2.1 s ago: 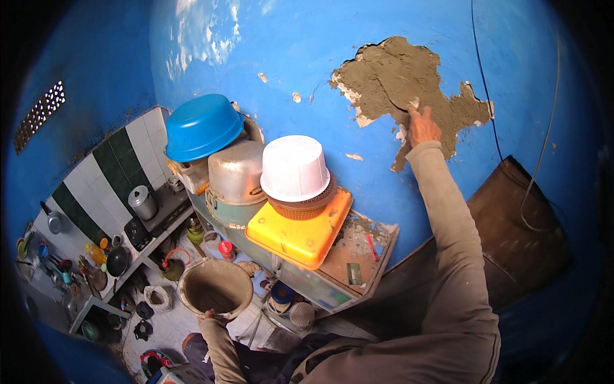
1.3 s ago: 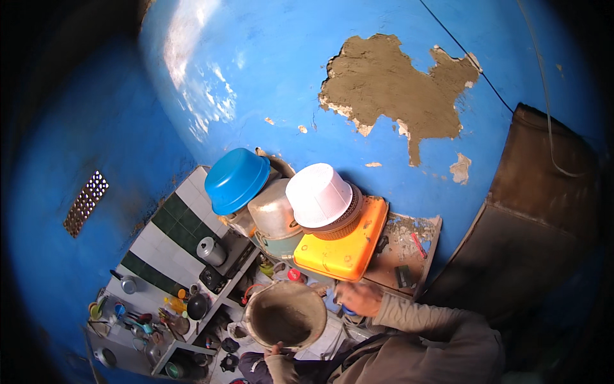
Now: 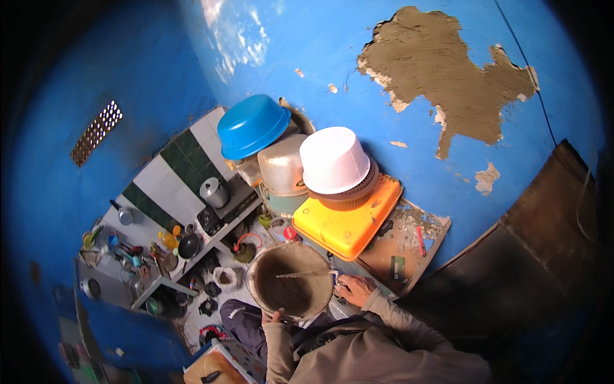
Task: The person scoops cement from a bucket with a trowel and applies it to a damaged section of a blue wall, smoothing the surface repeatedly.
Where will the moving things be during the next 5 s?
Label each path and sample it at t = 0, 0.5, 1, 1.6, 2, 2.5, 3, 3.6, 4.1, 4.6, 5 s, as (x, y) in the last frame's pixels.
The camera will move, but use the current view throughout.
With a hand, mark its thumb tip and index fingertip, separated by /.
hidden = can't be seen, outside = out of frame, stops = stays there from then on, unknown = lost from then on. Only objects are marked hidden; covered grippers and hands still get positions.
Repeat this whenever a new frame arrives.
cement-stained white bucket: (292, 281) (284, 270) (282, 275) (290, 277) (279, 273) (278, 257) (272, 267) (270, 273) (271, 266) (278, 269) (276, 269)
pointed cement trowel: (309, 275) (305, 258) (300, 250) (302, 281) (307, 266) (331, 230) (368, 182) (453, 6) (425, 32) (412, 23) (423, 26)
left hand: (282, 309)/(273, 299) (279, 301)/(270, 291) (288, 305)/(266, 286) (283, 308)/(268, 294) (270, 306)/(265, 296) (258, 297)/(255, 285) (255, 303)/(250, 290) (256, 303)/(250, 296) (261, 289)/(255, 283) (267, 293)/(262, 287) (265, 292)/(259, 286)
right hand: (340, 288)/(343, 281) (337, 268)/(337, 260) (308, 262)/(312, 260) (328, 275)/(338, 276) (338, 265)/(343, 259) (377, 227)/(374, 215) (430, 180)/(420, 167) (491, 37)/(483, 46) (462, 27)/(463, 19) (440, 10)/(446, 5) (453, 24)/(462, 19)

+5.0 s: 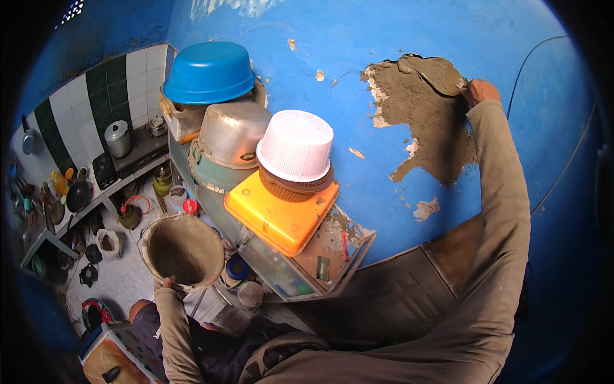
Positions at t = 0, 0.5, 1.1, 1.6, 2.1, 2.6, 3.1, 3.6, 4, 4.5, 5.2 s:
pointed cement trowel: (438, 75) (436, 76) (426, 85) (430, 82) (437, 82) (441, 81) (455, 92) (434, 79) (439, 80) (449, 97) (439, 99)
right hand: (465, 89)/(472, 90) (458, 96)/(467, 98) (451, 122)/(453, 117) (448, 110)/(451, 109) (451, 103)/(457, 106) (457, 100)/(461, 103) (469, 118)/(477, 123) (451, 98)/(456, 100) (453, 99)/(461, 104) (462, 124)/(468, 126) (451, 124)/(457, 126)

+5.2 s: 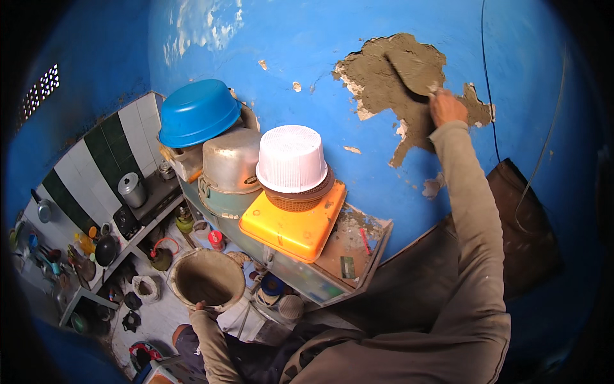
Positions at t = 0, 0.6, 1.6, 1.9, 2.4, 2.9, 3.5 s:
cement-stained white bucket: (207, 280) (207, 278) (200, 277) (199, 273) (211, 273) (210, 281) (221, 267)
pointed cement trowel: (413, 75) (389, 81) (439, 97) (305, 218) (232, 245) (229, 282) (276, 249)
left hand: (202, 303)/(195, 298) (200, 299)/(197, 298) (191, 303)/(188, 298) (202, 310)/(193, 301) (222, 311)/(192, 295) (215, 319)/(200, 306) (213, 312)/(200, 301)
right hand: (433, 95)/(440, 96) (418, 98)/(419, 97) (455, 120)/(460, 121) (353, 229)/(354, 218) (244, 258)/(249, 254) (263, 274)/(266, 269) (320, 249)/(316, 238)

